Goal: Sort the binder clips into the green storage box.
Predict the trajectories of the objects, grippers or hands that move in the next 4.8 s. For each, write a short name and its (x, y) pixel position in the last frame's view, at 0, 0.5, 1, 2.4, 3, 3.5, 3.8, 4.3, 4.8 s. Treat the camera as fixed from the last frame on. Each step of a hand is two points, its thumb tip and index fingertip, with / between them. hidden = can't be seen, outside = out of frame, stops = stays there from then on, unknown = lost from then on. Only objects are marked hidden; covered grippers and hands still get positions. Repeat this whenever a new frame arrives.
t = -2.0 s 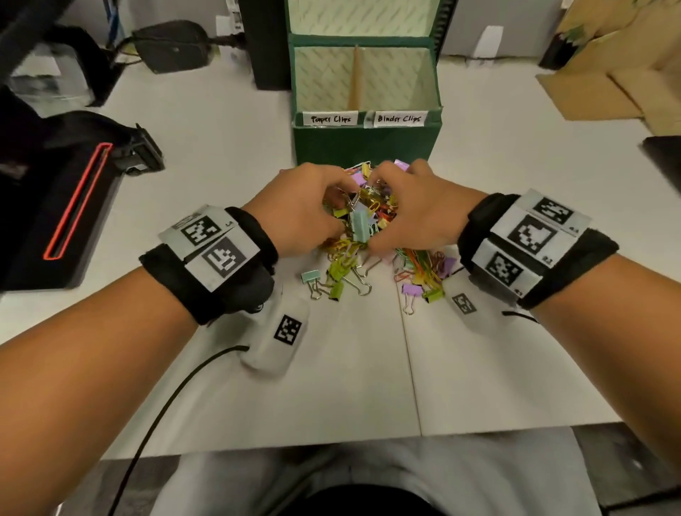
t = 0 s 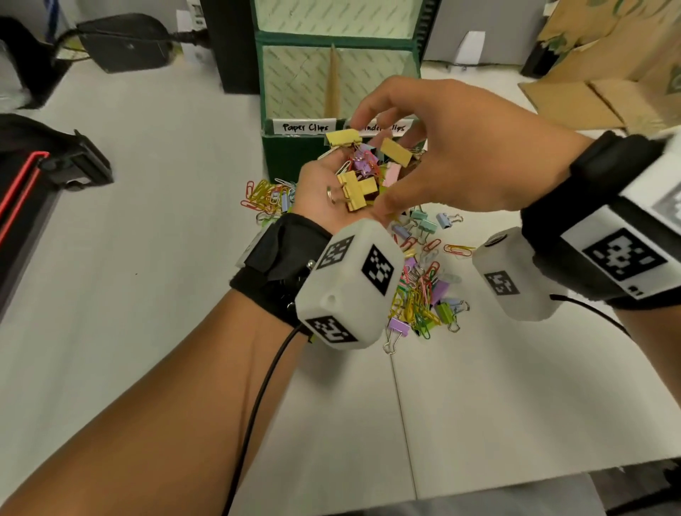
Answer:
handful of colorful clips: hidden (355, 181) (361, 195) (341, 182) (336, 172) (319, 179) (320, 182) (289, 175) (295, 176)
yellow binder clip: hidden hidden (397, 189) (371, 169) (364, 148) (376, 81) hidden hidden hidden
lime green binder clip: hidden (375, 199) (374, 215) (352, 200) (343, 189) (324, 196) (327, 197) (308, 187) (309, 160)
purple binder clip: hidden (354, 169) (359, 178) (333, 162) (331, 151) (314, 160) (317, 160) (291, 152) (296, 152)
pink binder clip: hidden hidden (373, 194) (345, 178) (318, 186) (296, 194) (299, 195) (279, 183) (289, 182)
right hand: (367, 214)/(348, 126) (357, 155)/(359, 126) (343, 143)/(312, 123) (351, 100)/(361, 93) (373, 125)/(379, 127) (399, 55)/(403, 46) (385, 73)/(393, 77) (276, 182)/(288, 155) (298, 178)/(294, 157)

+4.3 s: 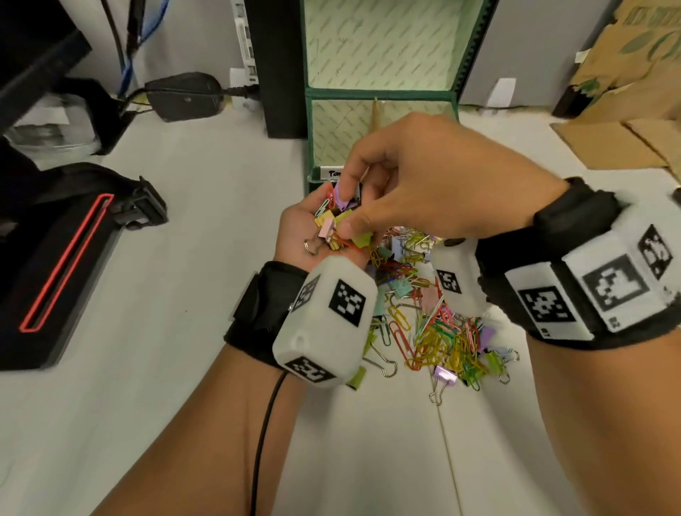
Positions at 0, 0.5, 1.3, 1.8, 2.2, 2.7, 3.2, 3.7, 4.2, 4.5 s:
handful of colorful clips: (336, 219) (339, 219) (367, 225) stops
lime green binder clip: (360, 234) (360, 208) (445, 125) hidden hidden hidden hidden hidden hidden hidden
purple binder clip: (339, 198) (341, 197) (364, 205) (364, 205) (369, 203) (395, 184) (397, 154) (452, 74) hidden hidden
pink binder clip: (327, 227) (333, 224) (353, 234) (352, 232) (358, 231) (353, 234) stops
left hand: (342, 191)/(376, 180) (339, 197)/(367, 183) (358, 188)/(397, 179) (357, 188)/(395, 183) (359, 184)/(394, 185) (356, 187)/(394, 181) (363, 186)/(401, 182) stops
right hand: (331, 230)/(341, 203) (349, 225)/(345, 204) (432, 119)/(459, 111) (381, 175)/(374, 156) (366, 214)/(353, 188) (388, 201)/(384, 178) (389, 173)/(376, 140) (427, 85)/(456, 79) (376, 190)/(372, 179) (383, 206)/(362, 190)

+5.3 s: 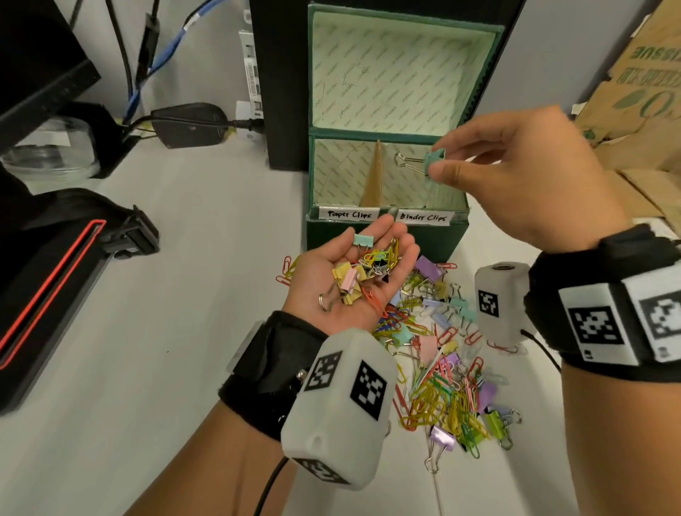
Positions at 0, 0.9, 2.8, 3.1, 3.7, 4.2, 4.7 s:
handful of colorful clips: (366, 270) (353, 273) (346, 275) (356, 260) (364, 260) (359, 263) (357, 260)
yellow binder clip: (351, 295) hidden (334, 280) (358, 206) hidden hidden hidden
yellow binder clip: (342, 271) (338, 270) hidden (341, 270) (343, 272) (341, 274) (340, 214)
mint binder clip: (364, 240) hidden hidden (347, 239) stops
orange paper clips: (373, 301) hidden (360, 294) stops
left hand: (360, 232)/(403, 228) (357, 243)/(379, 240) (353, 247)/(366, 236) (348, 229)/(378, 221) (351, 231)/(391, 227) (346, 247)/(367, 242) (346, 230)/(370, 217)
right hand: (425, 162)/(430, 152) (337, 296)/(316, 264) (330, 277)/(314, 255) (355, 204)/(359, 182) (406, 193)/(408, 197) (342, 291)/(321, 269) (345, 222)/(345, 199)

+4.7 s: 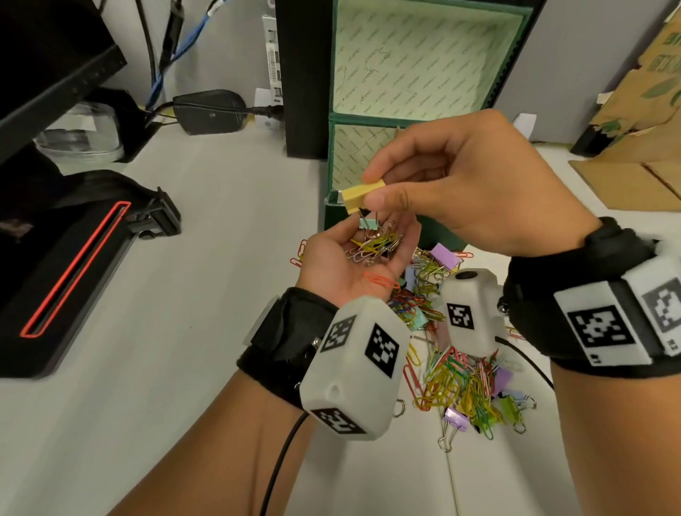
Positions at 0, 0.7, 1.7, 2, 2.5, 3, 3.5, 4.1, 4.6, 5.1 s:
handful of colorful clips: (375, 245) (373, 247) (376, 249) (378, 253) (376, 248) (367, 245) (364, 244) (363, 244) (359, 244) (358, 247)
yellow binder clip: (362, 195) (459, 142) hidden hidden hidden hidden hidden hidden hidden hidden
mint binder clip: (368, 223) (369, 222) (377, 214) (394, 182) hidden hidden hidden hidden hidden hidden
small pale pink binder clip: hidden hidden hidden hidden (395, 242) (387, 238) (400, 197) hidden hidden hidden
small teal binder clip: hidden hidden hidden hidden hidden hidden (381, 240) (380, 239) (375, 239) (411, 197)
left hand: (364, 215)/(388, 202) (367, 212)/(405, 208) (371, 215)/(401, 210) (373, 216)/(416, 212) (369, 216)/(414, 213) (359, 214)/(400, 202) (367, 208)/(408, 196) (364, 212)/(406, 202) (357, 212)/(397, 206) (355, 209)/(394, 195)
right hand: (367, 202)/(367, 180) (455, 155)/(463, 141) (375, 216)/(375, 210) (393, 185)/(397, 175) (444, 166)/(440, 165) (388, 241)/(380, 226) (407, 192)/(409, 193) (406, 197)/(403, 192) (367, 250)/(364, 235) (403, 207)/(404, 201)

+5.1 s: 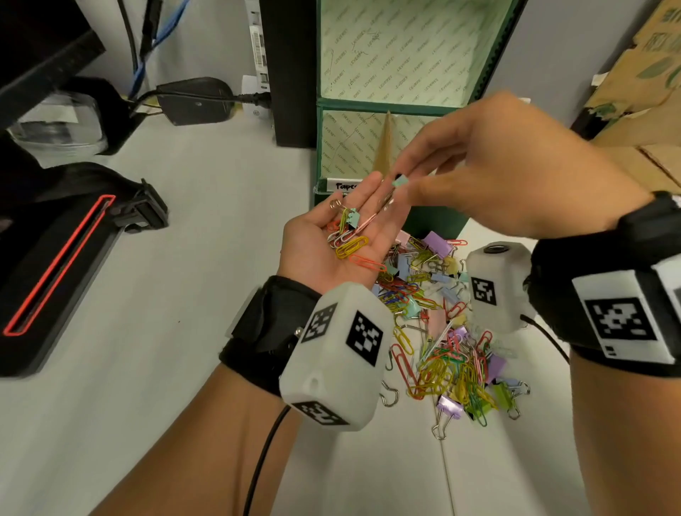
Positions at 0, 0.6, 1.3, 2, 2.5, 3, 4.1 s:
handful of colorful clips: (349, 236) (355, 240) (357, 243) (348, 241) (341, 239) (344, 223) hidden
small mint binder clip: (352, 218) (361, 222) (378, 210) hidden hidden hidden hidden
left hand: (345, 197)/(385, 182) (359, 199)/(390, 184) (356, 202)/(403, 186) unknown
right hand: (392, 193)/(393, 186) (369, 199)/(362, 187) (385, 208)/(386, 210) (343, 266)/(326, 233) (343, 249)/(313, 219) (347, 236)/(341, 227) (360, 233)/(352, 239)

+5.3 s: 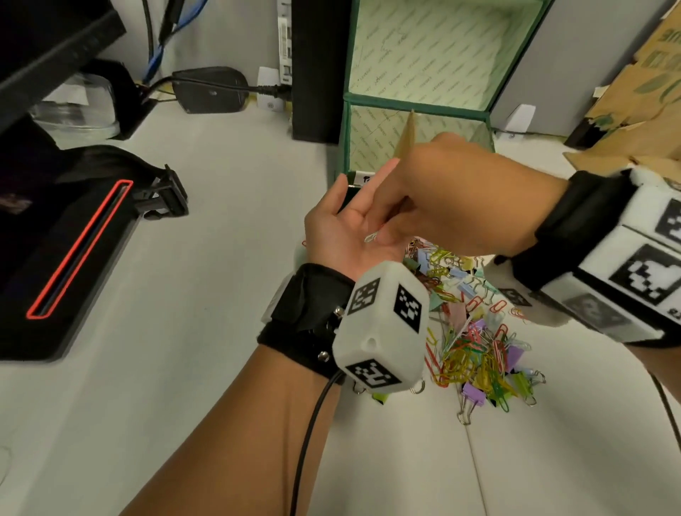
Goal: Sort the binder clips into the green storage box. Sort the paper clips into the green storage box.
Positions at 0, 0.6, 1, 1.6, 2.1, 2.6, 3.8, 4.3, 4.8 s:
pile of mixed colorful clips: (470, 330) (470, 330) (470, 330) (434, 316) (413, 304) (424, 307) (473, 324) stops
bunch of mixed clips: hidden hidden hidden hidden hidden (412, 265) (469, 246) (411, 264) (422, 234)
left hand: (354, 178)/(408, 180) (355, 159)/(369, 194) (467, 204)/(457, 237) (403, 349)/(384, 314) (391, 358)/(397, 271) (403, 307)/(412, 274) (441, 197)/(461, 216) (404, 221)/(459, 231) (410, 236)/(425, 235)
right hand: (379, 226)/(367, 231) (408, 125)/(408, 127) (548, 411)/(504, 270) (460, 382)/(456, 271) (416, 391)/(423, 241) (389, 331)/(402, 250) (463, 289)/(451, 264) (410, 311)/(389, 284) (417, 284)/(421, 249)

